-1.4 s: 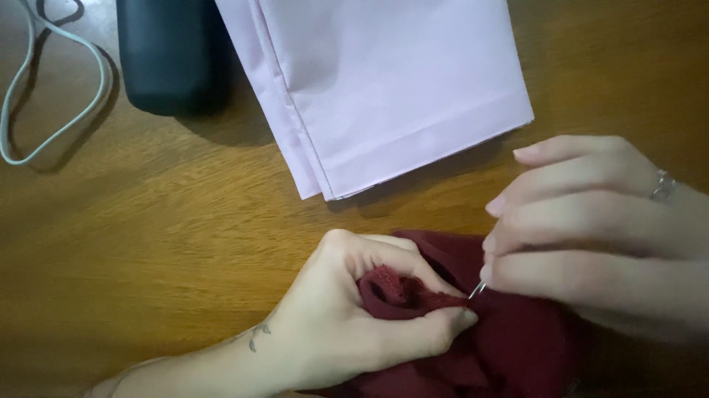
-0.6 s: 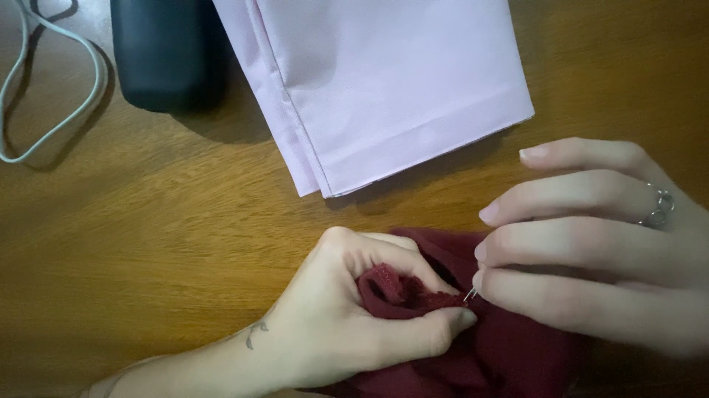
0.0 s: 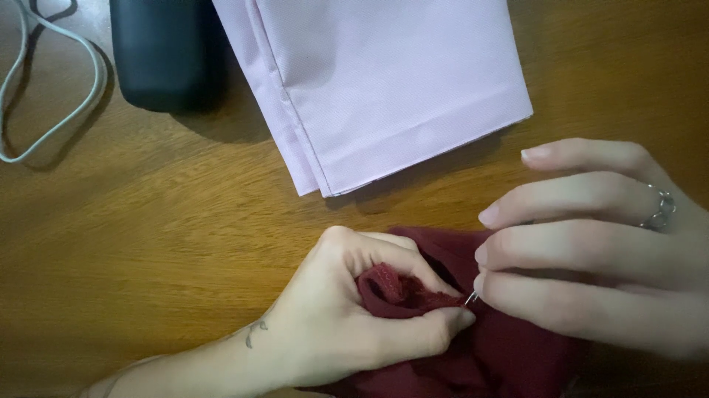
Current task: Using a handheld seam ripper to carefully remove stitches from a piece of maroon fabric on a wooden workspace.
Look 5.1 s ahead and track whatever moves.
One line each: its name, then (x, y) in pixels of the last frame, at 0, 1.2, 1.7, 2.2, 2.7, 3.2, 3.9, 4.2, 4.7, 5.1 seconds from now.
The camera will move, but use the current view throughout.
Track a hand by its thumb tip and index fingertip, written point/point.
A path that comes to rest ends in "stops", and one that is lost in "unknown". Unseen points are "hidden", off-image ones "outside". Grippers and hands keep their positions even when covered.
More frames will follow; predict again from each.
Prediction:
seam ripper: (472, 297) (473, 308) (469, 300) (465, 294) (459, 299) (464, 303) (468, 305) (464, 297) (461, 295) (458, 300)
right hand: (504, 279)/(474, 287) (513, 281)/(474, 298) (507, 296)/(472, 290) (495, 282)/(468, 282) (501, 288)/(468, 290) (487, 268)/(477, 294) (515, 296)/(477, 294) (505, 284)/(471, 288) (503, 286)/(471, 286) (501, 290)/(470, 292)

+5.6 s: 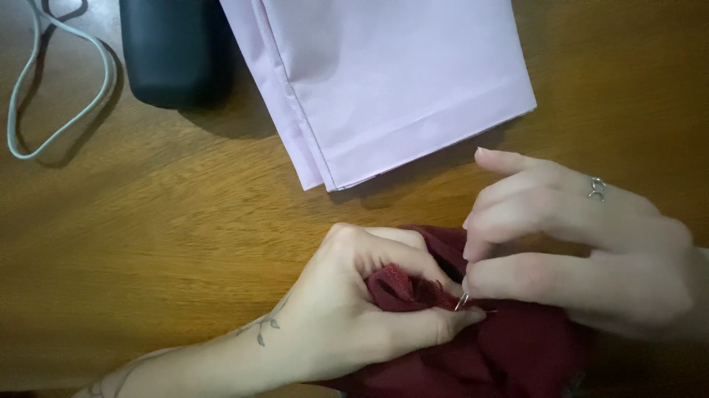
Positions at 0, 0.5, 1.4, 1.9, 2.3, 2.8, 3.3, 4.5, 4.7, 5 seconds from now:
maroon fabric: (476, 336) (475, 335) (478, 337) (478, 335) (468, 342) (432, 334) (469, 321) (483, 338) stops
seam ripper: (463, 298) (465, 293) (467, 295) (472, 287) (550, 224) (516, 223) (501, 245) (493, 279) (492, 279) (485, 284)
left hand: (479, 321)/(469, 306) (480, 318)/(468, 307) (479, 318)/(470, 312) (482, 310)/(451, 316) (483, 309)/(467, 295) (453, 280)/(422, 256) (463, 279)/(427, 282) (483, 313)/(470, 308) stops
right hand: (501, 279)/(473, 290) (501, 242)/(477, 284) (510, 284)/(479, 291) (486, 256)/(488, 279) (542, 210)/(540, 224) (491, 242)/(491, 251) (525, 229)/(513, 236) (511, 259)/(492, 270) (514, 263)/(491, 270) (531, 272)/(489, 270)

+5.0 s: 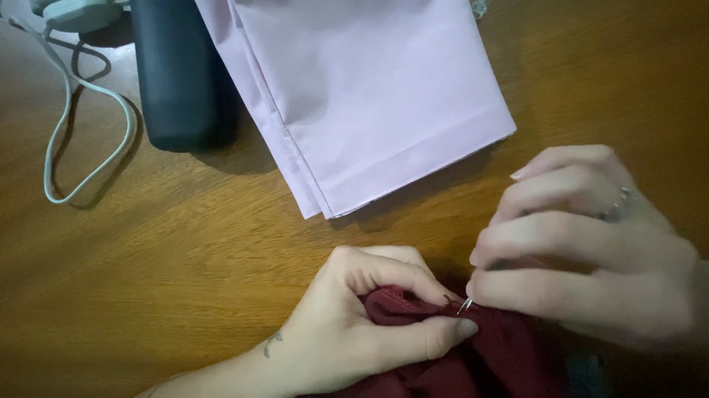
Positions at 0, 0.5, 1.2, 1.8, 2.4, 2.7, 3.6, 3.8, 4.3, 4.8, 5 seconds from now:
maroon fabric: (471, 356) (470, 358) (463, 359) (462, 363) (463, 362) (463, 364) (458, 368) (455, 367) (448, 370) stops
seam ripper: (468, 303) (466, 309) (494, 304) (461, 301) (460, 302) (458, 306) (464, 312) (465, 307) (462, 295) (459, 276) (456, 271)
left hand: (469, 332)/(458, 323) (470, 330)/(457, 324) (468, 324)/(456, 323) (472, 330)/(456, 329) (473, 334)/(455, 329) (473, 336)/(459, 328) (474, 344)/(458, 332) (475, 337)/(457, 332) (478, 336)/(459, 322) (483, 332)/(455, 326) (484, 331)/(456, 324)
right hand: (506, 290)/(474, 289) (491, 271)/(478, 305) (549, 272)/(504, 287) (500, 290)/(470, 291) (505, 292)/(471, 295) (523, 289)/(466, 288) (481, 259)/(479, 299) (473, 259)/(481, 298) (471, 254)/(477, 287) (471, 242)/(482, 267) (467, 242)/(479, 262)

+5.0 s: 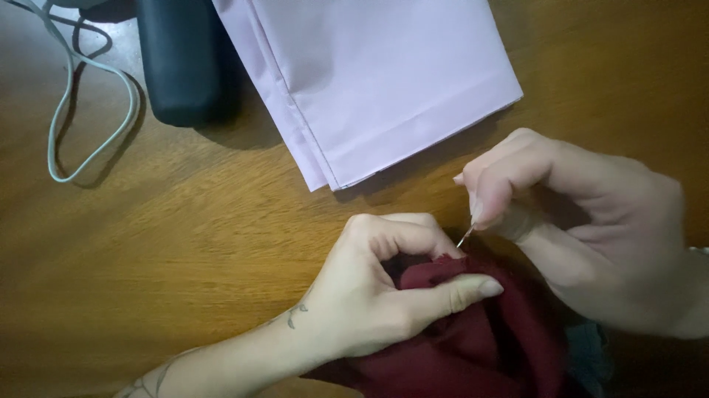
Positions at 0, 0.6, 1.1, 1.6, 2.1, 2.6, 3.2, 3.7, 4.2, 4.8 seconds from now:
maroon fabric: (460, 332) (454, 339) (441, 324) (455, 285) (452, 281) (454, 278) (434, 290) (435, 289) (436, 289) (446, 297)
seam ripper: (466, 234) (506, 228) (538, 222) (612, 137) (624, 130) (558, 187) (488, 249) (472, 240) (473, 241) (462, 243)
left hand: (496, 291)/(467, 288) (489, 297)/(485, 276) (464, 274)/(464, 250) (417, 231)/(417, 215) (414, 253)/(410, 244) (429, 247)/(426, 224) (437, 255)/(428, 227) (438, 255)/(429, 230) (442, 254)/(433, 229) (451, 263)/(446, 246)
right hand: (478, 205)/(490, 224) (509, 157)/(493, 169) (482, 263)/(462, 254) (521, 177)/(503, 181) (523, 158)/(508, 161) (605, 166)/(525, 115) (480, 265)/(475, 240) (483, 254)/(469, 238) (479, 259)/(471, 239) (475, 266)/(476, 243)

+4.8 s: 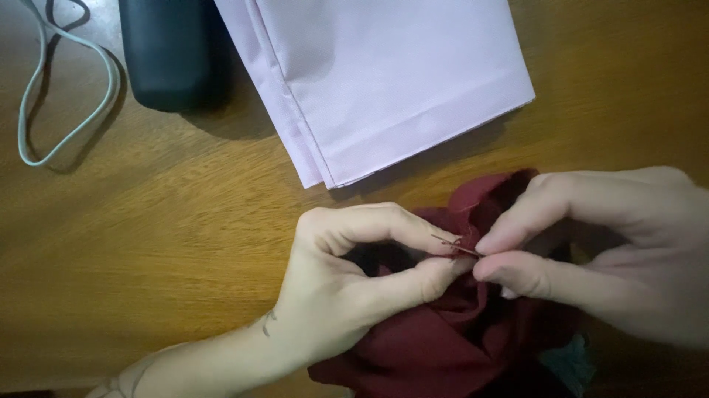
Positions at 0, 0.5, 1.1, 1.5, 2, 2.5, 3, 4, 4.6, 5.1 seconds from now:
maroon fabric: (454, 310) (469, 301) (476, 311) (475, 318) (473, 322) (479, 319) (475, 329) (422, 301) (439, 289) (443, 286)
seam ripper: (470, 251) (590, 158) (591, 177) (591, 191) (591, 198) outside outside hidden (605, 168) (550, 205)
left hand: (461, 273)/(456, 255) (440, 238)/(455, 219) (441, 251)/(477, 235) (464, 263)/(479, 226) (458, 251)/(461, 243) (457, 253)/(462, 232) (451, 242)/(455, 236) (418, 231)/(425, 208) (394, 197)/(408, 190) (440, 235)/(438, 212)
right hand: (483, 276)/(485, 252) (541, 202)/(529, 154) (488, 237)/(473, 215) (516, 217)/(509, 228) (529, 209)/(527, 225) unknown

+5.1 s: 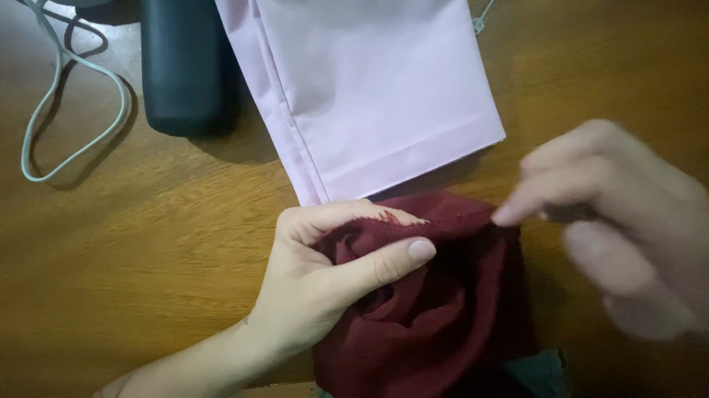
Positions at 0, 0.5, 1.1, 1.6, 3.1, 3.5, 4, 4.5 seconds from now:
seam ripper: (517, 229) (476, 258) (469, 265) (472, 270) (476, 273) (459, 268) stops
left hand: (424, 253)/(422, 233) (431, 263)/(431, 240) (432, 264)/(434, 237) (436, 267)/(436, 243) (433, 260)/(432, 239) (431, 260)/(428, 235) (432, 262)/(430, 239) (433, 266)/(430, 237)
right hand: (555, 215)/(503, 214) (481, 285)/(464, 245) (469, 286)/(456, 253) (477, 288)/(466, 259) (477, 288)/(479, 281) (464, 293)/(461, 277) stops

